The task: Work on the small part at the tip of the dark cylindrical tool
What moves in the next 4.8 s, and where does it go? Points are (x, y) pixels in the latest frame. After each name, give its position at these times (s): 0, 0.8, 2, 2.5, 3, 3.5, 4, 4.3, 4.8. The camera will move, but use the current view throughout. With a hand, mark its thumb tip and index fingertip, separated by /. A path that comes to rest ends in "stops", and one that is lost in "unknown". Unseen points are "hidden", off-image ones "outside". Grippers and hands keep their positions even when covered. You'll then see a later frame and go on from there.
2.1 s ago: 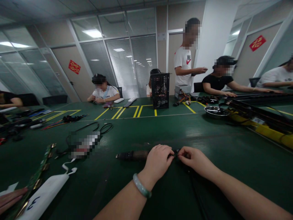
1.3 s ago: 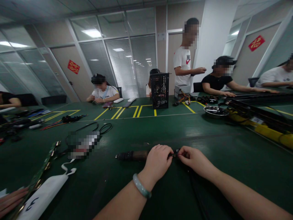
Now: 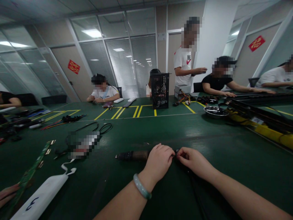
dark cylindrical corded electric screwdriver: (148, 156) (147, 156) hidden hidden (222, 150) (142, 155) (141, 156) (141, 156) (145, 155)
left hand: (172, 156)/(176, 156) (171, 157)/(174, 155) (177, 167)/(183, 154) (177, 166)/(183, 153) (178, 164)/(184, 153) (164, 146)/(167, 141) (164, 155)/(164, 151) (162, 159)/(161, 151) (169, 157)/(167, 148)

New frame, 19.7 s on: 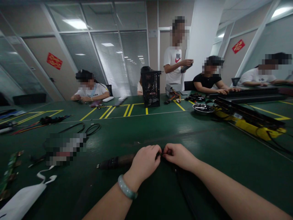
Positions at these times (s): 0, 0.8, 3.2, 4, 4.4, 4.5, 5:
dark cylindrical corded electric screwdriver: (133, 159) (133, 159) (239, 147) (144, 143) (140, 147) (140, 148) (140, 152)
left hand: (159, 156)/(161, 154) (159, 156)/(160, 155) (167, 164)/(169, 145) (156, 144)/(154, 136) (153, 142)/(149, 145) (153, 142)/(148, 146) (162, 152)/(157, 143)
right hand: (165, 156)/(165, 156) (163, 154)/(163, 155) (243, 163)/(250, 160) (157, 147)/(152, 137) (157, 150)/(152, 135) (156, 152)/(152, 136) (169, 150)/(174, 151)

